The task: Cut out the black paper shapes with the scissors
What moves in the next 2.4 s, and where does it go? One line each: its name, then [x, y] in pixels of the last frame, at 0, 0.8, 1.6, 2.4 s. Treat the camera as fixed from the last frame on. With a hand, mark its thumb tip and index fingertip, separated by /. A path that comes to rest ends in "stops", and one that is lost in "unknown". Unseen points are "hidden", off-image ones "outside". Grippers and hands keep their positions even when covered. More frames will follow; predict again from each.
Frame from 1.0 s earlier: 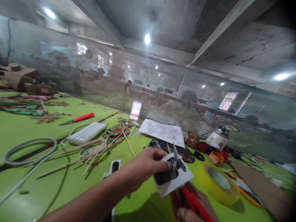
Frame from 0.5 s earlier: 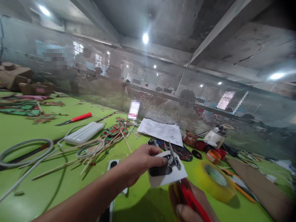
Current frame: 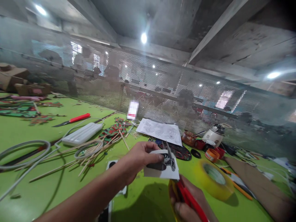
white paper with black printed shapes: [161, 165] [160, 160] [155, 155] [156, 157]
left hand: [167, 157]/[160, 157] [164, 152]/[157, 149] [161, 144]/[156, 143] [162, 146]/[157, 146]

